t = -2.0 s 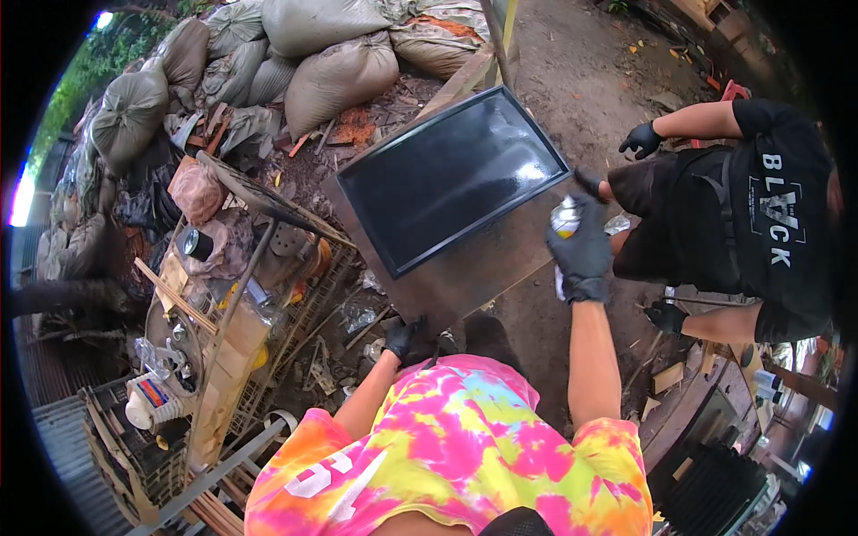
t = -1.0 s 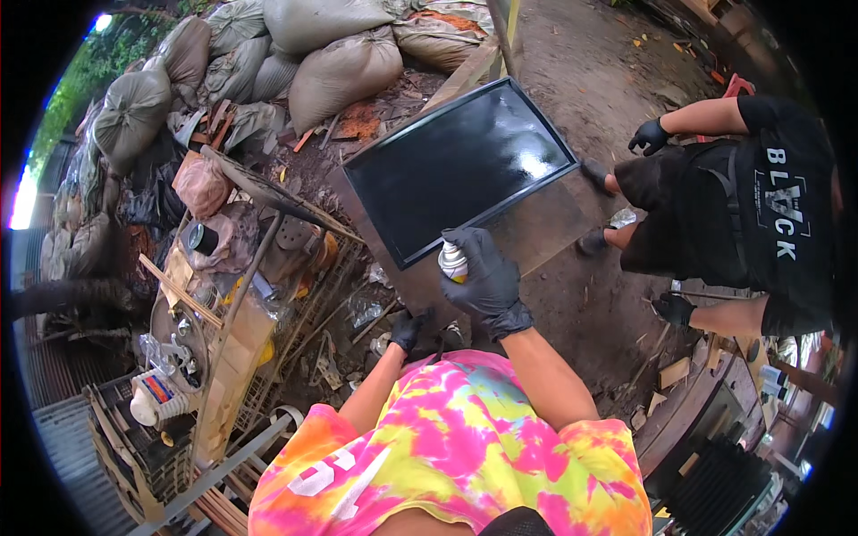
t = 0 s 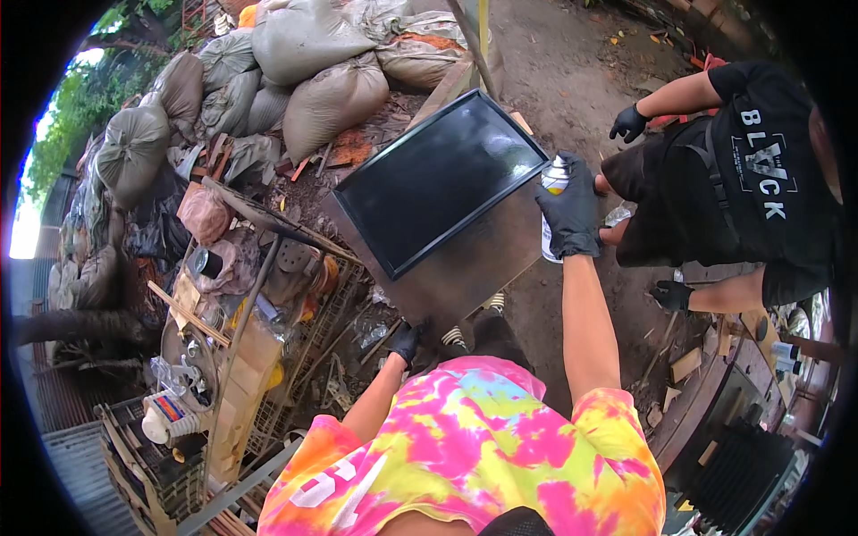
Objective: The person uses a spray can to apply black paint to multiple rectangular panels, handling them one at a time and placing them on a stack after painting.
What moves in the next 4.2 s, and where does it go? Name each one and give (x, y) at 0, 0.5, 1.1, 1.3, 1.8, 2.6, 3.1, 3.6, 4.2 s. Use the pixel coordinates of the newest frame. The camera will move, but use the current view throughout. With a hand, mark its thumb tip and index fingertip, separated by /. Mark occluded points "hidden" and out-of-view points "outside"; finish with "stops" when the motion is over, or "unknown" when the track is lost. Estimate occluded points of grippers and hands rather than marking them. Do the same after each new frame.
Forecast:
spray paint can: (555, 188) (498, 339) (585, 471) (575, 491) (574, 499) (631, 531) (624, 530) (625, 526) (634, 506)
dark rectangular rimmed panel: hidden hidden (765, 498) (765, 498) (765, 498) (765, 498) (769, 492) hidden (629, 481)
left hand: (422, 317)/(421, 311) (396, 316)/(415, 315) (488, 358)/(479, 354) (563, 388)/(556, 374) (544, 365)/(529, 353) outside (748, 528)/(750, 518) unknown
right hand: (533, 181)/(549, 154) (489, 341)/(501, 312) (593, 458)/(614, 457) (584, 481)/(599, 480) (586, 490)/(599, 495) (643, 524)/(652, 529) (636, 523)/(648, 525) (638, 516)/(651, 516) (640, 494)/(658, 492)

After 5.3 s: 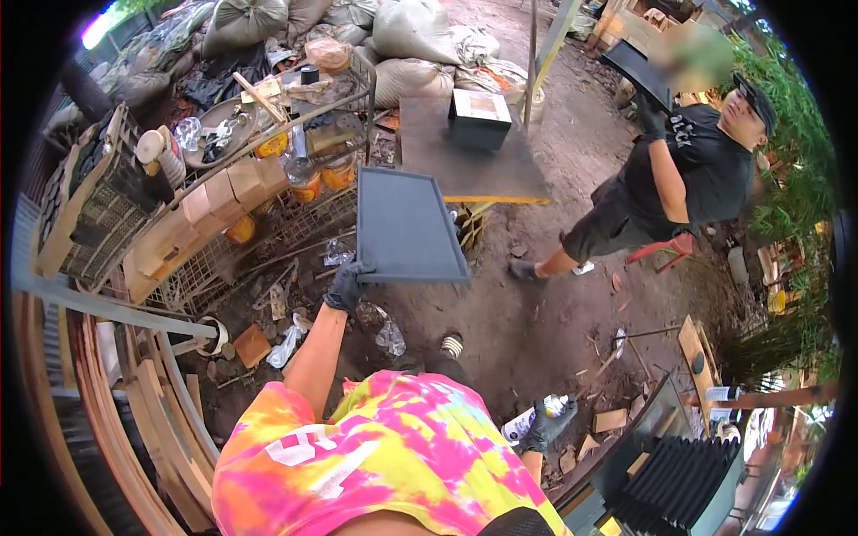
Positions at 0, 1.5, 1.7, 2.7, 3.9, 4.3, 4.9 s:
spray paint can: (534, 419) (535, 329) (527, 315) (605, 206) (520, 196) (515, 198) (557, 161)
dark rectangular rimmed panel: (406, 226) (479, 116) stops
left hand: (369, 258)/(373, 252) (436, 137)/(438, 136) (435, 136)/(437, 134) (430, 219)/(428, 225) (416, 195)/(421, 201) (423, 212)/(438, 211) (425, 199)/(422, 214)
right hand: (538, 396)/(568, 390) (545, 308)/(574, 312) (535, 296)/(565, 301) (628, 194)/(620, 188) (519, 195)/(545, 185) (507, 188)/(531, 184) (554, 152)/(576, 147)

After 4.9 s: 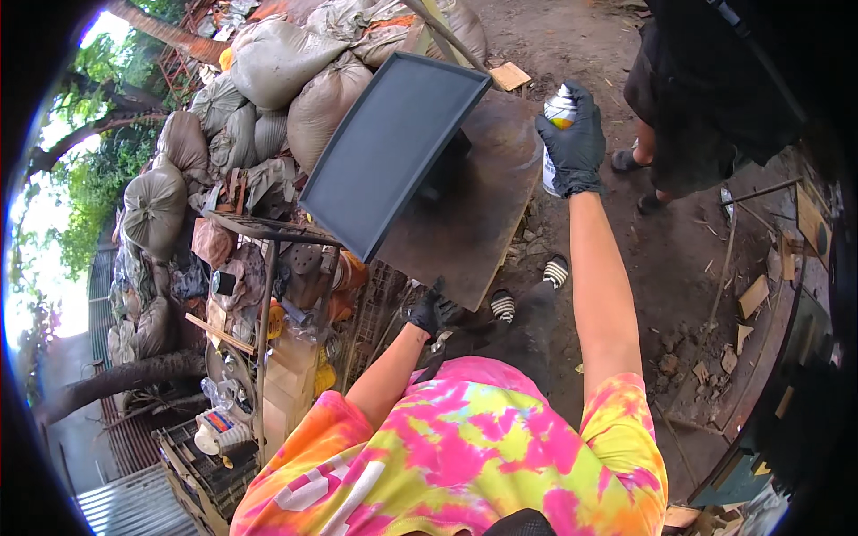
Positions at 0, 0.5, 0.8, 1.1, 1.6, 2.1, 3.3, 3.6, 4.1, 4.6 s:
spray paint can: (558, 127) (534, 159) (506, 204) (460, 263) (450, 281) (523, 149) (489, 287) (541, 252) (540, 192) (551, 244)
brown square turntable board: (459, 201) (452, 204) (449, 203) (461, 193) (469, 189) (467, 206) (465, 185) (459, 181) (451, 184) (468, 189)
left hand: (440, 275)/(452, 278) (440, 277)/(449, 278) (438, 278)/(450, 276) (439, 277)/(451, 270) (446, 275)/(459, 269) (453, 289)/(457, 281) (464, 294)/(474, 274) (457, 284)/(466, 268) (448, 281)/(452, 275) (472, 288)/(479, 271)
right hand: (541, 113)/(566, 80) (517, 149)/(537, 116) (489, 199)/(506, 162) (449, 267)/(452, 235) (443, 290)/(436, 257) (512, 153)/(515, 113) (484, 285)/(482, 251) (527, 256)/(539, 216) (526, 192)/(540, 153) (534, 239)/(560, 205)

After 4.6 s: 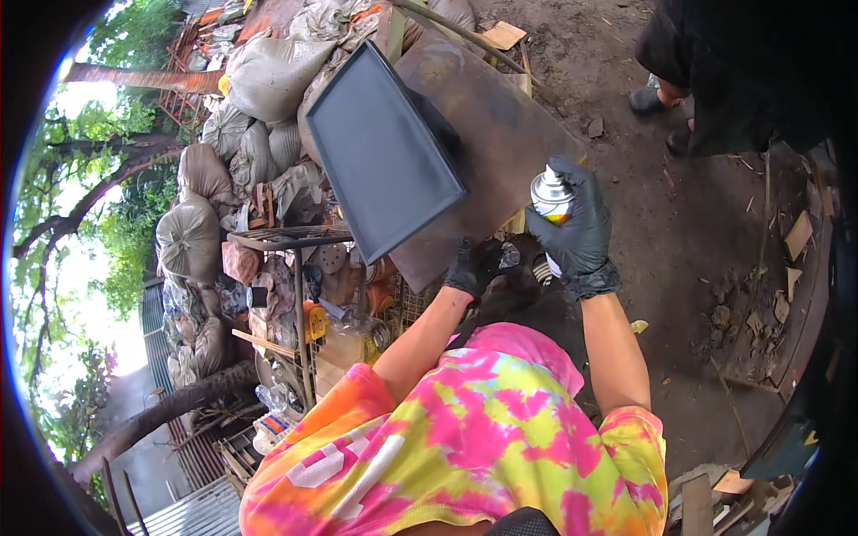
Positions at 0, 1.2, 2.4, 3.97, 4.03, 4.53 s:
spray paint can: (552, 206) (483, 310) (563, 233) (490, 283) (492, 290) (528, 273)
dark rectangular rimmed panel: (383, 150) (390, 160) (398, 131) (394, 134) (393, 134) (386, 132)
brown square turntable board: (480, 158) (483, 169) (466, 183) (480, 156) stops
left hand: (497, 260)/(502, 242) (501, 311)/(512, 290) (477, 251)/(492, 246) (433, 264)/(435, 253) (428, 262)/(435, 250) (466, 268)/(473, 252)
right hand: (534, 203)/(553, 161) (474, 316)/(478, 281) (546, 227)/(573, 195) (476, 286)/(487, 253) (476, 295)/(488, 262) (510, 271)/(532, 234)

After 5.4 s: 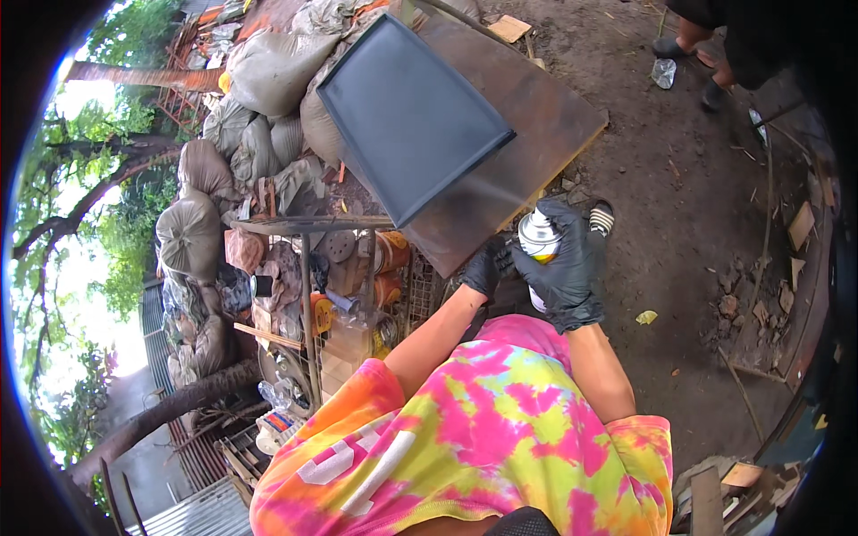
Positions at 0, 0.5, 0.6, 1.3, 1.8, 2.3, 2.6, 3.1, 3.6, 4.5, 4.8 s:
spray paint can: (539, 245) (521, 258) (513, 265) (596, 232) (467, 206) (428, 209) (406, 196) (354, 168) (329, 159) (472, 213) (484, 197)
dark rectangular rimmed panel: (412, 117) (413, 117) (412, 115) (402, 116) (379, 133) (360, 150) (343, 161) (351, 154) (388, 139) (385, 115) (372, 121)
brown square turntable board: (499, 154) (499, 152) (499, 153) (433, 169) (454, 196) (456, 191) (455, 193) (442, 187) (461, 184) (448, 169) (443, 176)
left hand: (503, 235)/(515, 230) (519, 266)/(514, 233) (517, 250)/(517, 219) (439, 261)/(407, 273) (487, 231)/(488, 226) (462, 229)/(464, 226) (469, 229)/(469, 226) (473, 230)/(470, 226) (512, 223)/(512, 224) (498, 250)/(497, 244) (503, 249)/(506, 248)
right hand: (520, 245)/(541, 207) (504, 264)/(519, 224) (499, 275)/(508, 235) (576, 238)/(571, 181) (477, 223)/(427, 193) (437, 222)/(393, 198) (412, 210)/(377, 185) (357, 177)/(326, 162) (327, 171)/(295, 151) (474, 228)/(437, 186) (484, 212)/(449, 170)

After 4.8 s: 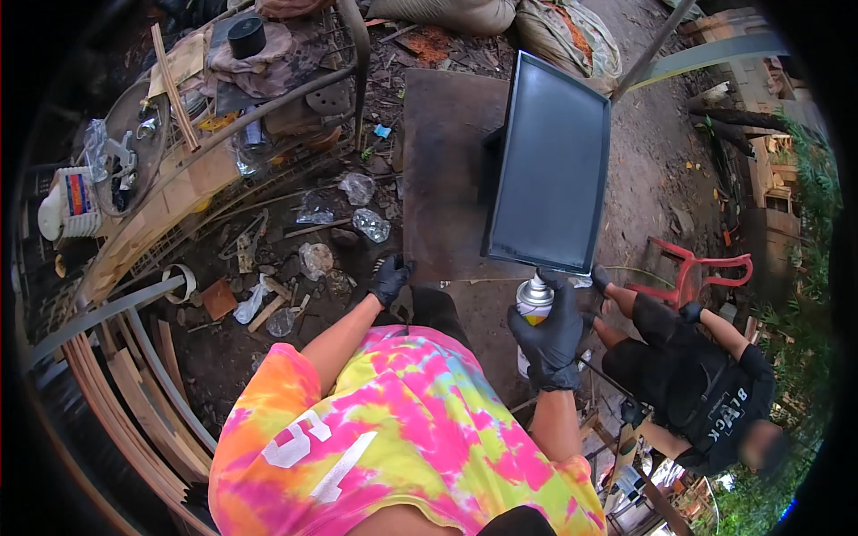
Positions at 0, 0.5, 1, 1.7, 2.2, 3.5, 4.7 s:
spray paint can: (534, 308) (558, 223) (563, 115) (539, 228) (510, 270) (497, 114) (515, 314)
dark rectangular rimmed panel: (551, 166) (551, 166) (551, 166) (537, 145) (527, 146) (526, 159) (540, 168)
brown square turntable board: (459, 181) (462, 179) (462, 181) (458, 190) (452, 213) (442, 190) (446, 177)
left hand: (414, 260)/(414, 260) (415, 262)/(415, 259) (420, 273)/(418, 271) (424, 252)/(424, 251) (419, 258)/(418, 252) (459, 295)/(448, 281) (406, 252)/(409, 249)
right hand: (516, 305)/(540, 271) (542, 216)/(564, 178) (547, 101)/(564, 68) (516, 222)/(537, 175) (495, 272)/(512, 228) (480, 111)/(494, 65) (499, 314)/(522, 278)

